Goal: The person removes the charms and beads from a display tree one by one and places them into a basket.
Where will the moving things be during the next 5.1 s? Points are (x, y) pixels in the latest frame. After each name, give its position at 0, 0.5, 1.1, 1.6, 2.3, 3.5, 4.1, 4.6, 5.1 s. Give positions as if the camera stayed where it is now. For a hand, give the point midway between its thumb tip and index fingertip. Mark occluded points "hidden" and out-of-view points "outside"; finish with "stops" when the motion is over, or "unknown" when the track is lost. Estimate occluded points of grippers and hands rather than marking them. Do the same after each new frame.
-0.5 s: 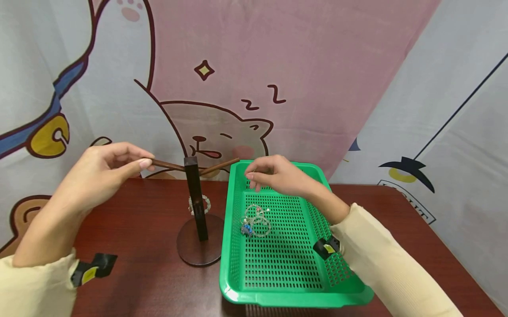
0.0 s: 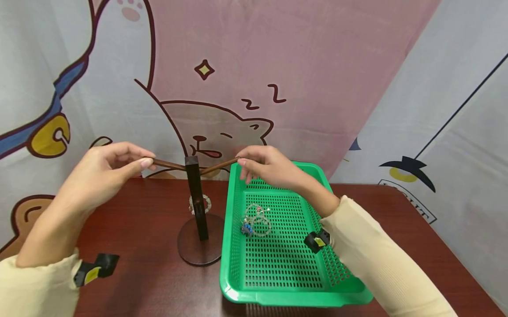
white bead bracelet: (200, 205) (200, 205) (200, 205) (200, 205) (200, 205) (200, 205) (216, 210) stops
left hand: (157, 160) (163, 167) (209, 214) (210, 214) (193, 211) (183, 200) stops
right hand: (242, 164) (243, 164) (243, 164) (244, 165) (252, 187) (235, 206) (224, 214) stops

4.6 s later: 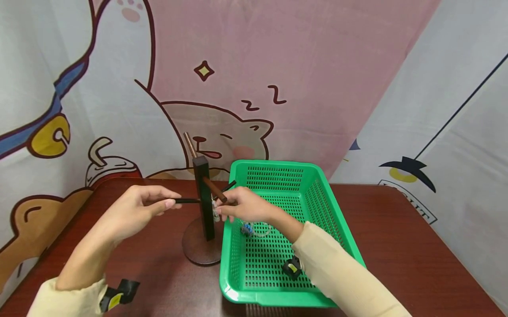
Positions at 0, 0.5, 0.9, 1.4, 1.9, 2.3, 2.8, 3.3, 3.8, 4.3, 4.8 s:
white bead bracelet: (216, 210) (216, 210) (216, 210) (223, 197) (239, 186) (249, 187) (253, 203) (251, 214) stops
right hand: (221, 214) (221, 213) (225, 209) (233, 197) (251, 186) (261, 187) (263, 202) (260, 213) (262, 215) (266, 203) (290, 184)

